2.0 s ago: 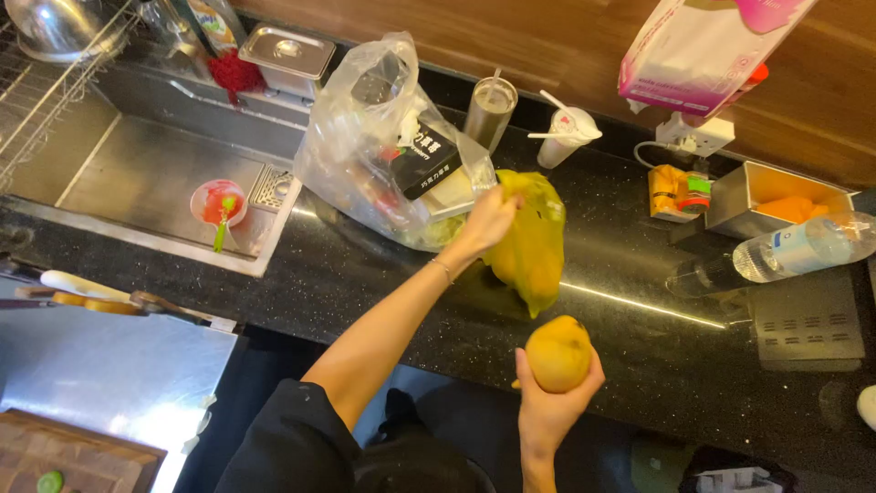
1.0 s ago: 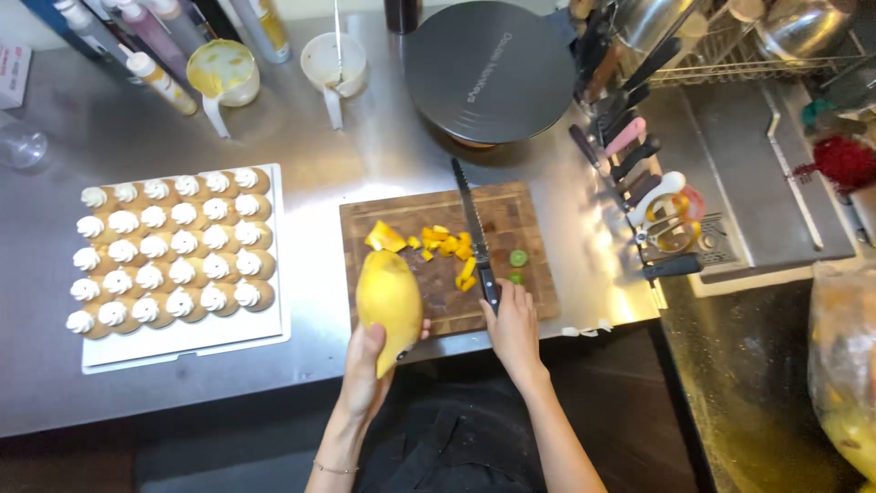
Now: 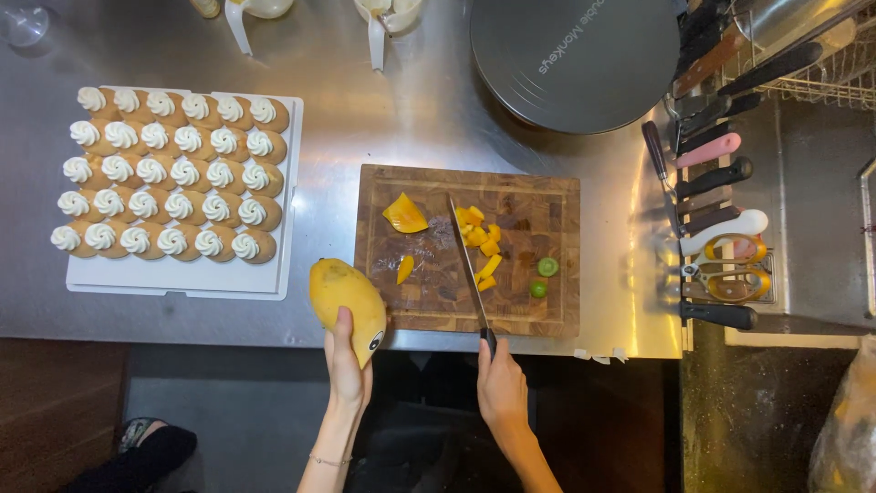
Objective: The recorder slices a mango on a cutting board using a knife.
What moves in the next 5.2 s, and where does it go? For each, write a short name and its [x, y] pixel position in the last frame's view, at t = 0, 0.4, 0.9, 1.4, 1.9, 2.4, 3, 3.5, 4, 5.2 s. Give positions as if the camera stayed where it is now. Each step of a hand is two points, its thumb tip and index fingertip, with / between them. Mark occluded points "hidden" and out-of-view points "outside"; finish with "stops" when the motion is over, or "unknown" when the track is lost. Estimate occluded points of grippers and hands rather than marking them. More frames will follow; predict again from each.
whole mango with sticker: [348, 304] [426, 179] [420, 119] [408, 124] stops
long serrated knife: [472, 281] [496, 282] [490, 266] [479, 250] [459, 263] [435, 270] [436, 266] [438, 261] [524, 269] [410, 284]
large cut mango wedge: [404, 214] [404, 214] [404, 214] [414, 212] [434, 230] [431, 231] [442, 223] [443, 220] [455, 221] [484, 257]
left hand: [341, 308]/[358, 291] [448, 197]/[405, 177] [429, 123]/[397, 105] [426, 227]/[405, 190] [441, 252]/[436, 202] [425, 248]/[418, 218] [430, 238]/[426, 210] [426, 228]/[425, 204] [460, 243]/[452, 197] [475, 202]/[485, 224]
right hand: [482, 344]/[493, 353] [508, 350]/[509, 354] [491, 333]/[498, 331] [475, 313]/[483, 317] [473, 320]/[477, 325] [452, 321]/[468, 335] [447, 320]/[462, 339] [446, 309]/[461, 327] [489, 326]/[500, 311] [491, 328]/[489, 289]

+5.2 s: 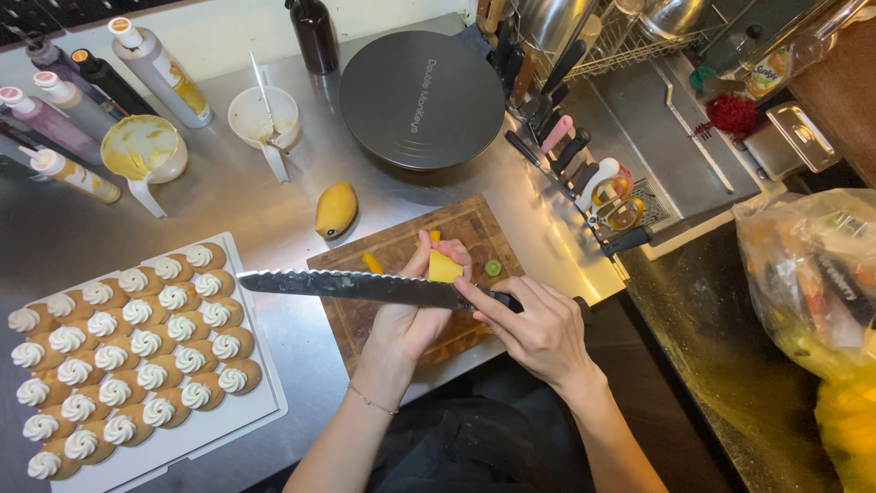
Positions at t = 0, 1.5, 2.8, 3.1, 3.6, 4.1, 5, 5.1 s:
long serrated knife: [404, 290] [403, 281] [446, 267] [447, 326] [436, 338] [433, 338] [515, 312] [522, 304]
large cut mango wedge: [443, 268] [449, 305] [442, 314] [402, 292] [396, 293] stops
strip of mango peel: hidden [459, 316] [473, 326] [466, 361] [451, 362] [448, 360] [520, 331] [526, 317]
left hand: [418, 232]/[432, 244] [373, 251]/[442, 288] [449, 327]/[443, 303] [407, 303]/[394, 278] [401, 305]/[385, 286] [397, 307]/[386, 286] [392, 331]/[384, 319] [393, 328]/[388, 321]
right hand: [474, 315]/[458, 283] [480, 326]/[476, 285] [490, 337]/[490, 316] [483, 374]/[474, 365] [468, 375]/[464, 368] [463, 372]/[461, 364] [537, 345]/[524, 343] [544, 328]/[529, 329]

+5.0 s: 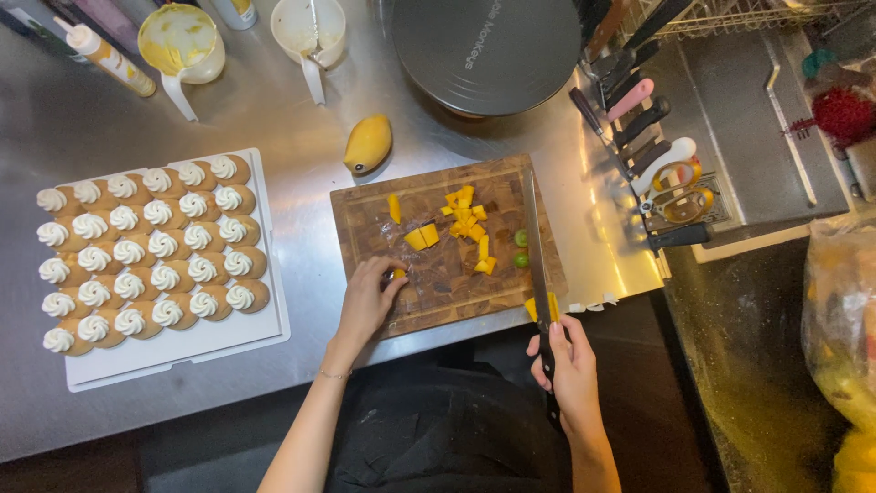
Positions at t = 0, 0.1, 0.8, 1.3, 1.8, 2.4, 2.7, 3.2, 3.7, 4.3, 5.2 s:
long serrated knife: [539, 288] [550, 280] [535, 232] [401, 249] [394, 237] [417, 241] [440, 246] [552, 233] [675, 269] outside [611, 258]
small mango sliver: [398, 274] [406, 278] [440, 265] [444, 247] [436, 243] [440, 253] [431, 275] [414, 276] [578, 311] hidden hidden
strip of mango peel: [541, 308] [551, 295] [564, 256] [539, 249] [539, 249] [539, 249] [539, 249] [538, 253] [634, 329] outside hidden
left hand: [407, 281]/[401, 267] [409, 278]/[404, 269] [409, 248]/[438, 236] [368, 249]/[458, 228] [362, 246]/[451, 231] [377, 254]/[458, 234] [400, 259]/[446, 253] [405, 260]/[427, 256] [550, 269]/[575, 281] outside [390, 158]/[359, 128]
right hand: [555, 326]/[542, 321] [567, 310]/[550, 308] [560, 290]/[549, 271] [457, 299]/[451, 265] [449, 291]/[452, 253] [456, 288]/[458, 251] [461, 286]/[459, 251] [537, 266]/[596, 243] [625, 307]/[691, 287] outside [597, 320]/[602, 303]

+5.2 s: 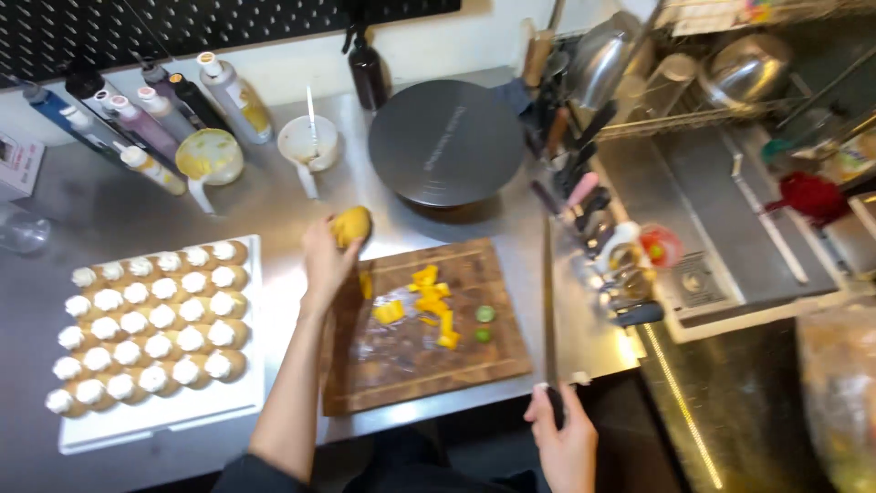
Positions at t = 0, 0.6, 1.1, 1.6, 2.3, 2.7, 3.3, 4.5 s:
long serrated knife: [550, 329] [453, 314] [418, 304] [418, 301] [410, 306] [318, 286] [249, 309] [288, 298]
thin mango slice: [365, 285] [366, 283] [352, 305] [355, 350] [336, 338] [313, 288] [328, 307] [354, 319]
left hand: [358, 239]/[332, 216] [362, 280]/[355, 266] [344, 308]/[343, 296] [341, 316]/[342, 310] [326, 331]/[337, 323] [285, 283]/[307, 265] [231, 276]/[324, 284] [210, 298]/[355, 301]
right hand: [538, 389]/[547, 374] [431, 363]/[439, 351] [409, 351]/[410, 338] [396, 360]/[404, 346] [415, 373]/[414, 353] [365, 362]/[363, 326] [322, 365]/[318, 330] [355, 369]/[357, 326]

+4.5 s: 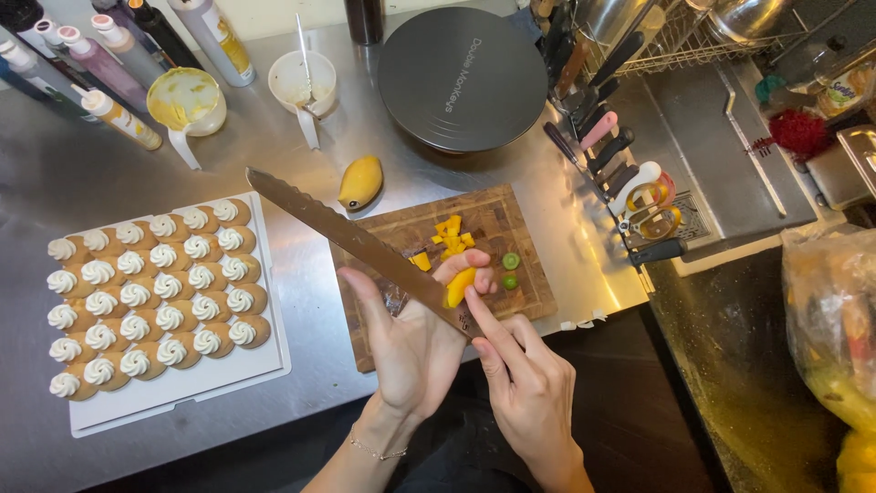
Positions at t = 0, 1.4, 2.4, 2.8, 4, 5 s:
long serrated knife: [394, 270] [395, 297] [387, 286] [436, 255] outside [485, 363]
thin mango slice: [458, 286] [420, 317] [412, 315] [364, 306] hidden [437, 312]
left hand: [335, 276]/[486, 269] [386, 310]/[420, 296] [399, 320]/[415, 308] [357, 310]/[366, 296] outside [436, 323]/[433, 313]
right hand: [476, 337]/[475, 294] [429, 333]/[420, 299] [412, 323]/[412, 296] [453, 315]/[453, 277] outside [518, 409]/[532, 414]

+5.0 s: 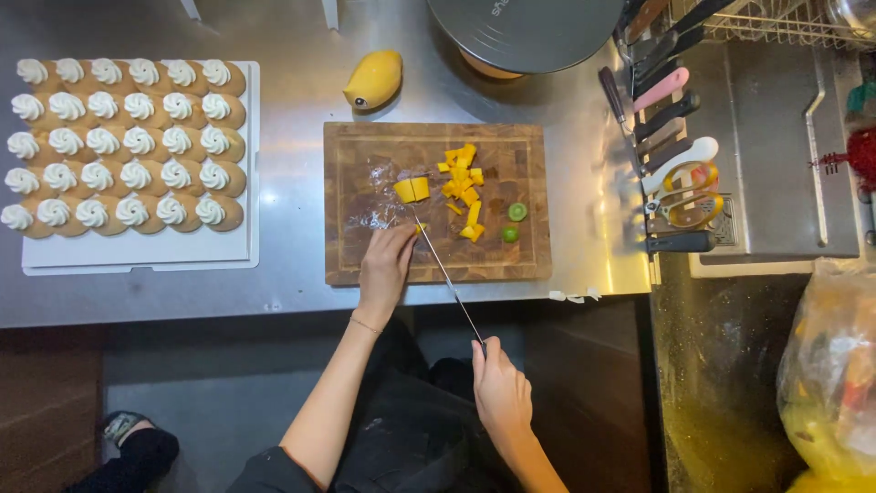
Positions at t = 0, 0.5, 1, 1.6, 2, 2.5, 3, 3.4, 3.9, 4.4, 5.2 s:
long serrated knife: [454, 294] [456, 295] [477, 302] [536, 283] [551, 299] [606, 334] [749, 431] outside outside outside [789, 338]
pile of diced mango: [463, 185] [463, 185] [463, 185] [472, 181] [489, 188] [464, 189] stops
lime half with cut face showing: [516, 211] [516, 211] [516, 211] [516, 211] [516, 211] [534, 209] [565, 204] hidden hidden hidden hidden
green lime half: [509, 233] [509, 233] [509, 233] [509, 233] [509, 233] [533, 228] hidden hidden hidden hidden hidden
left hand: [414, 240]/[413, 228] [413, 237]/[413, 223] [414, 230]/[413, 219] [482, 244]/[460, 172] [496, 210]/[503, 144] [534, 238]/[545, 218] [615, 234]/[603, 200] outside outside outside outside
right hand: [474, 347]/[487, 355] [473, 344]/[488, 355] [487, 351]/[499, 361] [522, 335]/[513, 342] [525, 343]/[521, 345] [580, 369]/[567, 372] [694, 455]/[687, 451] outside outside outside outside

